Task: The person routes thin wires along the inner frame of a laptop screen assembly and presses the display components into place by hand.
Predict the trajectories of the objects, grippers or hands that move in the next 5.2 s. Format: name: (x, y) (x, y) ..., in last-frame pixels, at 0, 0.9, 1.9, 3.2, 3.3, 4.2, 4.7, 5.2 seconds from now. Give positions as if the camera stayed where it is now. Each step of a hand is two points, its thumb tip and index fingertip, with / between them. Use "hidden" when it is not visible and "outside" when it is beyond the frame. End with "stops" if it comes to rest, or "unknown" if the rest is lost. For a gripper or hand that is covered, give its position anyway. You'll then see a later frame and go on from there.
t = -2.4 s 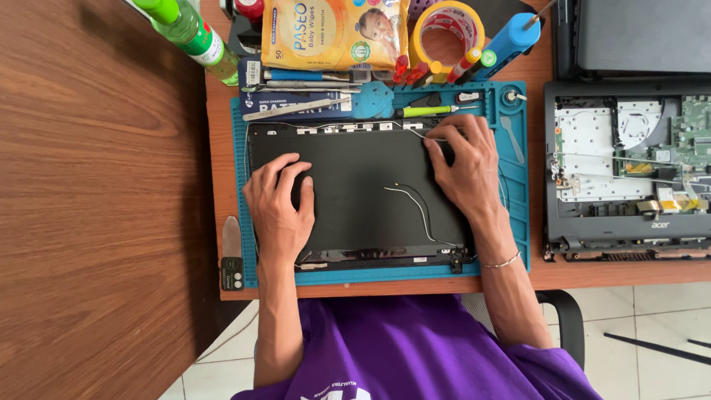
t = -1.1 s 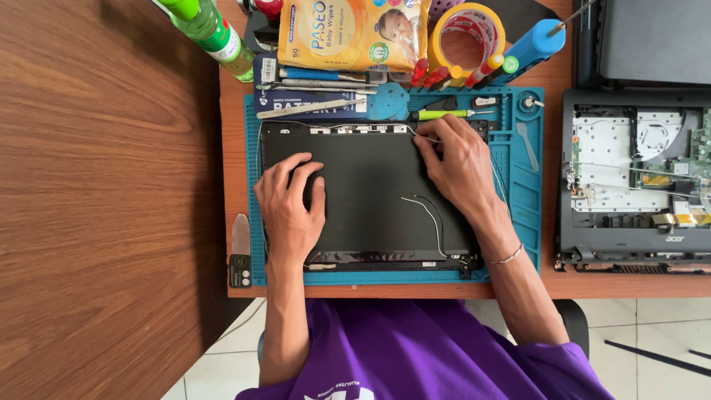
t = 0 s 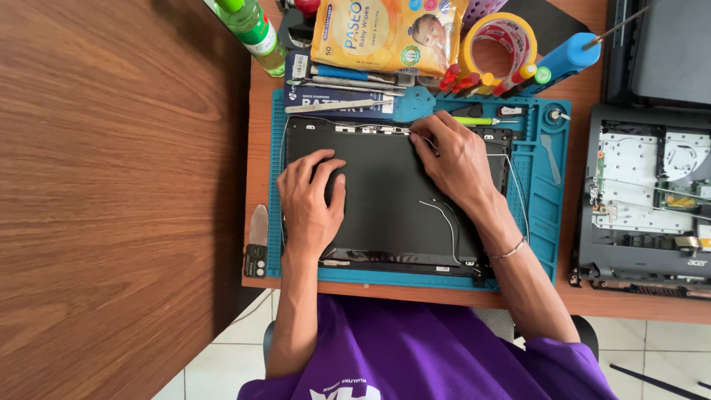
thin white antenna wire: (451, 227) (449, 223) (450, 227) (446, 225) (444, 224) (452, 212) stops
left hand: (342, 177)/(341, 165) (341, 178)/(341, 165) (341, 178)/(341, 165) (342, 180)/(341, 168) (342, 179)/(341, 167) (383, 152)/(381, 130) (386, 146)/(386, 124) (387, 145)/(386, 123)
right hand: (413, 137)/(418, 130) (407, 127)/(413, 126) (402, 127)/(406, 126) (403, 126)/(406, 123) (403, 131)/(406, 127) (412, 122)/(416, 117) (410, 128)/(411, 121) (409, 127)/(410, 123)

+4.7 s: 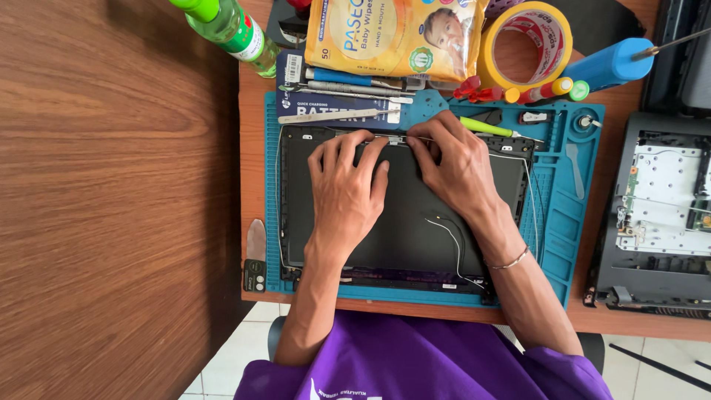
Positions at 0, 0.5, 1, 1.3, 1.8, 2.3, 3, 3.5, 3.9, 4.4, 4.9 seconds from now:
left hand: (384, 165)/(384, 141) (384, 164)/(384, 140) (385, 164)/(383, 139) (385, 164)/(383, 139) (385, 157)/(382, 140) (386, 157)/(382, 139) (385, 159)/(382, 140) (373, 153)/(371, 132) (353, 153)/(352, 135) (362, 151)/(360, 133) (398, 147)/(396, 136)

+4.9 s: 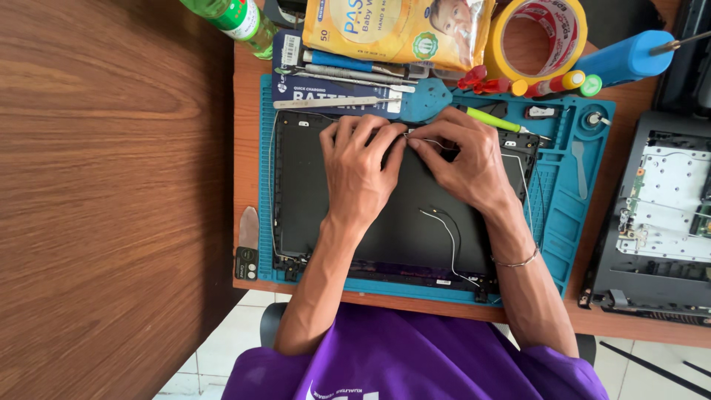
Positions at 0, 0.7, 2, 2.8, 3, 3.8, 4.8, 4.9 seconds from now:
left hand: (403, 139)/(401, 127) (392, 136)/(395, 130) (357, 150)/(359, 134) (388, 152)/(386, 128) (390, 152)/(383, 125) (391, 153)/(377, 124) (390, 153)/(381, 128) (390, 153)/(381, 128)
right hand: (414, 143)/(416, 134) (416, 139)/(419, 128) (449, 133)/(438, 122) (430, 143)/(428, 134) (425, 150)/(431, 131) stops

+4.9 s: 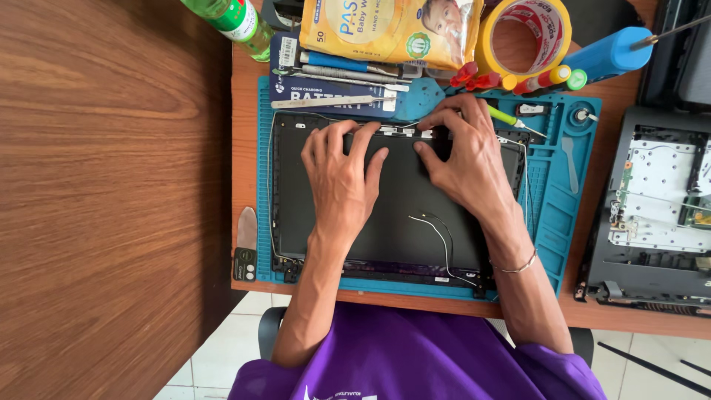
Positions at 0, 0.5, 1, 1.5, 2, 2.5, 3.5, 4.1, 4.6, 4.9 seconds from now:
thin white antenna wire: (443, 240) (445, 248) (452, 253) (459, 268) (423, 257) (444, 287) (368, 227) stops
left hand: (385, 150)/(375, 125) (382, 153)/(372, 128) (395, 181)/(397, 159) (436, 239)/(437, 237) (386, 228)/(388, 228) (422, 256)/(420, 259) (334, 198)/(330, 200) (329, 204)/(321, 198) (270, 235)/(259, 221) (283, 231)/(262, 211)
right hand: (418, 149)/(423, 129) (436, 135)/(441, 122) (477, 152)/(475, 141) (533, 182)/(542, 167) (528, 194)/(538, 190) (525, 203)/(537, 214) (507, 225)/(512, 204) (510, 219)/(532, 193) stops

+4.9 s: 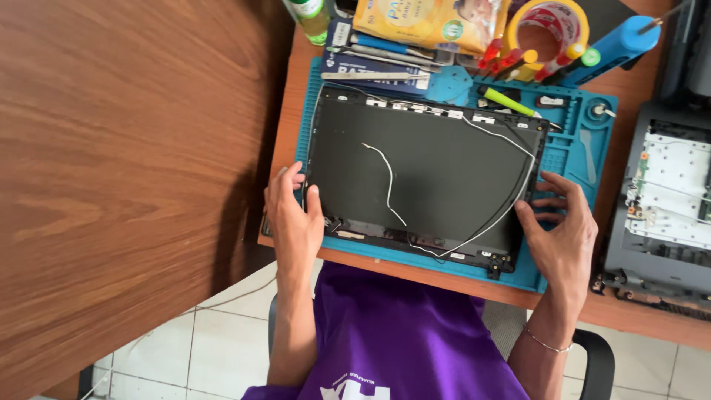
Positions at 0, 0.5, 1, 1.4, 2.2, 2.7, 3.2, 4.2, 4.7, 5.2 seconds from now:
black laptop screen assembly: (420, 178) (420, 178) (420, 178) (420, 178) (420, 178) (420, 178) (421, 180) (422, 180) (441, 186) (460, 178)
thin white antenna wire: (391, 178) (391, 178) (393, 178) (388, 179) (395, 178) (391, 179) (391, 179) (395, 182) (419, 190) (435, 179)
left hand: (313, 188)/(300, 165) (305, 184)/(295, 166) (319, 190)/(318, 181) (368, 195)/(369, 194) (322, 168)/(321, 166) (338, 168)/(337, 161) (312, 179)/(305, 169) (317, 178)/(305, 166) (316, 176)/(317, 179) (337, 170)/(338, 161)
right hand: (518, 204)/(544, 173) (515, 202)/(540, 174) (521, 201)/(543, 175) (516, 197)/(537, 176) (452, 182)/(459, 158) (487, 178)/(495, 158) (524, 194)/(546, 171) (532, 217)/(545, 181) (547, 219)/(573, 182) (563, 212)/(592, 176)

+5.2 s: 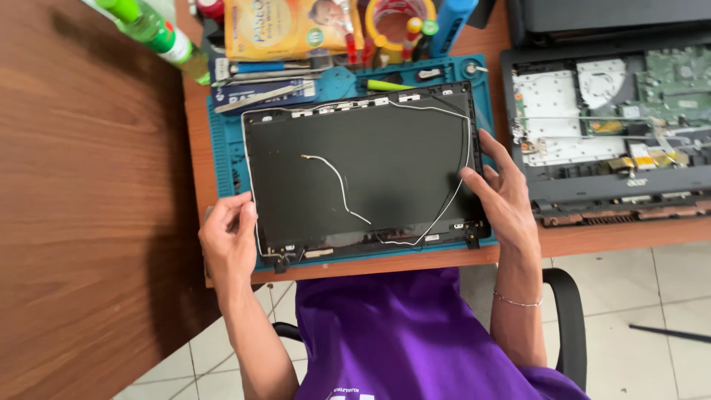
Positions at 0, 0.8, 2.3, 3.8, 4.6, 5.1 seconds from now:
black laptop screen assembly: (364, 173) (369, 186) (381, 182) (360, 199) (371, 185) (455, 177)
thin white antenna wire: (341, 182) (343, 190) (355, 189) (344, 210) (351, 191) (429, 188)
left hand: (253, 205)/(251, 196) (256, 218)/(254, 205) (251, 238)/(254, 229) (244, 207)/(240, 179) (262, 208)/(246, 174) (317, 194)/(304, 157)
right hand: (463, 172)/(478, 131) (479, 166)/(477, 137) (478, 167)/(478, 137) (472, 173)/(475, 145) (484, 183)/(495, 143) (578, 192)/(597, 153)

